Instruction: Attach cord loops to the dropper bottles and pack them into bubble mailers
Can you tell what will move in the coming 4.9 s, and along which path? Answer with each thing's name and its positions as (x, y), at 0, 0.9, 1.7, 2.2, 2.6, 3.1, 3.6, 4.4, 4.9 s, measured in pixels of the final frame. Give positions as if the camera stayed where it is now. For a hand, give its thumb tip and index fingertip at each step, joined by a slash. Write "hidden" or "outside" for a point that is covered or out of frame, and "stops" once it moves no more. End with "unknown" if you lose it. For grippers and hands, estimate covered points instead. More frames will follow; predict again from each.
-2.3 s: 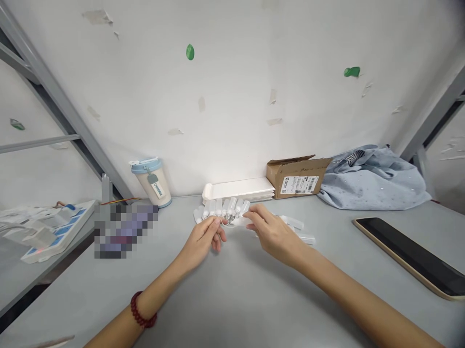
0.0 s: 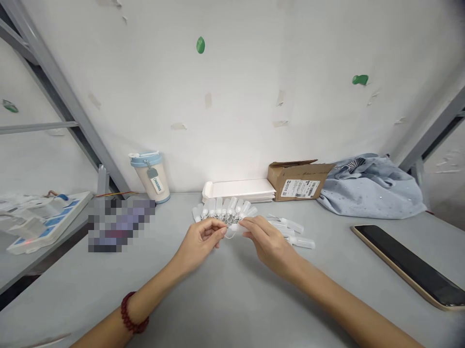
small translucent dropper bottle with cord: (240, 229) (199, 200) (198, 207) stops
small translucent dropper bottle with cord: (278, 240) (278, 240) (278, 240) (278, 240) (275, 240) (252, 236) (247, 235) (244, 237) (241, 242)
left hand: (228, 230)/(229, 233) (190, 212)/(190, 219) (196, 216)/(190, 224) (208, 222)/(200, 231) (212, 225)/(204, 234) (229, 229)/(230, 227) (228, 232)/(230, 233) (227, 231)/(228, 235) (228, 235)/(228, 241)
right hand: (251, 231)/(237, 226) (264, 208)/(261, 206) (275, 221)/(283, 233) (272, 230)/(281, 235) (276, 243)/(283, 245) (251, 241)/(252, 238) (247, 240)/(249, 240) (244, 244)/(247, 245) (240, 247)/(245, 249)

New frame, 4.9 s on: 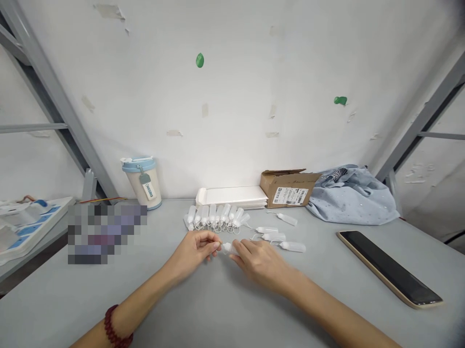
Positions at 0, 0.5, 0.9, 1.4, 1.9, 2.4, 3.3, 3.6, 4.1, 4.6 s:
small translucent dropper bottle with cord: (235, 248) (235, 249) (237, 238) (237, 243) (193, 212) hidden hidden hidden hidden hidden
small translucent dropper bottle with cord: (288, 219) (288, 219) (288, 219) (288, 219) (286, 218) (285, 217) (244, 228) (244, 224) (242, 225) (244, 228)
left hand: (222, 242)/(221, 248) (223, 250)/(223, 256) (222, 240)/(222, 241) (221, 245)/(221, 254) (195, 213)/(195, 218) (212, 220)/(215, 217) (228, 239)/(224, 222) (222, 231)/(223, 238) (226, 237)/(226, 246) (225, 232)/(225, 243)
right hand: (233, 253)/(239, 256) (235, 249)/(236, 253) (237, 242)/(236, 238) (236, 246)/(232, 244) (279, 208)/(278, 209) (282, 219)/(285, 215) (248, 232)/(238, 226) (251, 228)/(241, 225) (254, 229)/(240, 226) (257, 232)/(237, 229)

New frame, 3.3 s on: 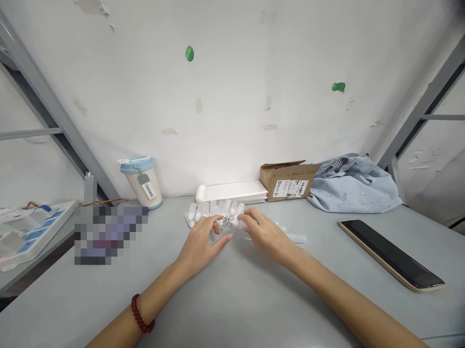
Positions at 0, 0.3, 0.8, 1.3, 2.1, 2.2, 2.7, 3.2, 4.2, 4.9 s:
small translucent dropper bottle with cord: (242, 222) (242, 219) (240, 220) (241, 223) (241, 223) (240, 224) (240, 225) (237, 232) (214, 215) hidden
left hand: (228, 234)/(224, 218) (221, 227)/(224, 234) (226, 233)/(227, 242) (224, 228)/(225, 238) (223, 228)/(225, 237) (223, 228)/(224, 237) (224, 229)/(225, 239) (226, 235)/(228, 247) (211, 223)/(210, 230) (195, 210)/(190, 197)
right hand: (248, 226)/(238, 221) (251, 223)/(241, 220) (254, 223)/(239, 221) (257, 226)/(236, 224) (251, 226)/(237, 224) (250, 226)/(237, 224) (253, 229)/(236, 229) (251, 235)/(233, 236) (262, 215)/(260, 218) (264, 250)/(281, 253)

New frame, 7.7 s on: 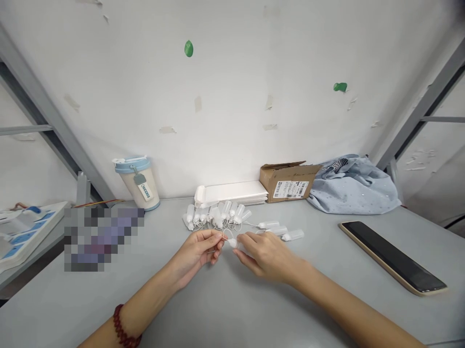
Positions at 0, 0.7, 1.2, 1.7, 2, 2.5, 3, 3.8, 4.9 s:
small translucent dropper bottle with cord: (240, 246) (240, 249) (243, 234) (242, 242) (242, 241) (232, 230) (211, 207) hidden hidden
small translucent dropper bottle with cord: (269, 225) (269, 225) (269, 225) (269, 225) (269, 225) hidden hidden (263, 223) (242, 231)
left hand: (224, 233)/(227, 242) (229, 241)/(225, 256) (223, 233)/(226, 240) (230, 248)/(226, 262) (230, 246)/(230, 261) (221, 235)/(221, 246) (203, 214)/(206, 211) (213, 226)/(217, 218) (226, 237)/(228, 240)
right hand: (238, 250)/(243, 251) (237, 255)/(243, 254) (240, 239)/(244, 238) (243, 239)/(239, 245) (245, 238)/(238, 245) (245, 233)/(243, 223) (273, 218)/(264, 220) (269, 225)/(261, 224) (247, 230)/(239, 226)

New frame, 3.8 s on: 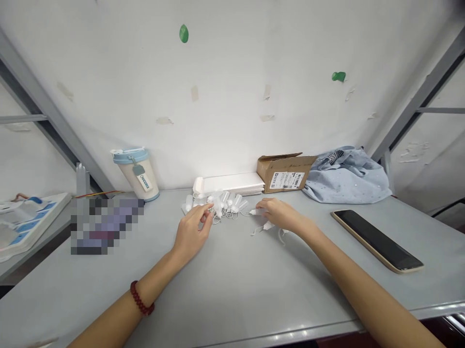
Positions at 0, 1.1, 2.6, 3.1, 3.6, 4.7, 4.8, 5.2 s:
small translucent dropper bottle with cord: (259, 212) (239, 217) (235, 223) (234, 228) (235, 224) (241, 215) (240, 216) (238, 219)
left hand: (211, 213)/(215, 206) (224, 224)/(225, 227) (221, 228)/(226, 232) (219, 232)/(223, 238) (221, 227)/(225, 226) (222, 227)/(225, 221) (223, 226)/(226, 224) (223, 229)/(225, 235)
right hand: (265, 213)/(257, 212) (243, 217)/(236, 214) (242, 224)/(231, 222) (243, 231)/(230, 230) (241, 226)/(230, 223) (245, 217)/(234, 214) (245, 219)/(234, 216) (243, 222)/(235, 213)

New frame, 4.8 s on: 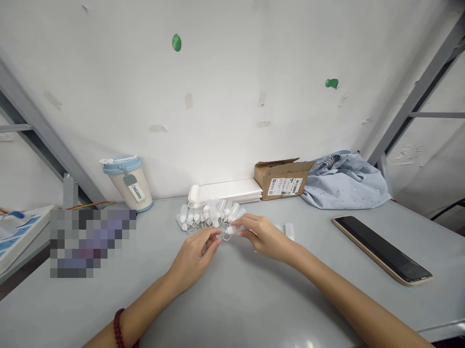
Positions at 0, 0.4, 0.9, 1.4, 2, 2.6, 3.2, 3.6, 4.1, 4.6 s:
small translucent dropper bottle with cord: (237, 229) (235, 233) (216, 216) hidden hidden hidden hidden hidden hidden hidden
small translucent dropper bottle with cord: (271, 233) (271, 233) (271, 233) (258, 238) (257, 240) (242, 237) (245, 231) (245, 230) (242, 234) (238, 232)
left hand: (218, 240)/(222, 237) (219, 243)/(221, 249) (208, 228)/(207, 237) (210, 230)/(208, 239) (224, 229)/(224, 232) (227, 242)/(221, 257) (226, 237)/(226, 254) (225, 233)/(228, 246) (222, 229)/(222, 248) (220, 232)/(222, 248)
right hand: (242, 231)/(230, 228) (241, 234)/(231, 224) (277, 237)/(263, 234) (259, 244)/(249, 240) (257, 243)/(247, 239) (247, 242)/(239, 242) (248, 233)/(238, 233) (247, 231)/(238, 231) (243, 236)/(234, 236) (243, 235)/(231, 233)

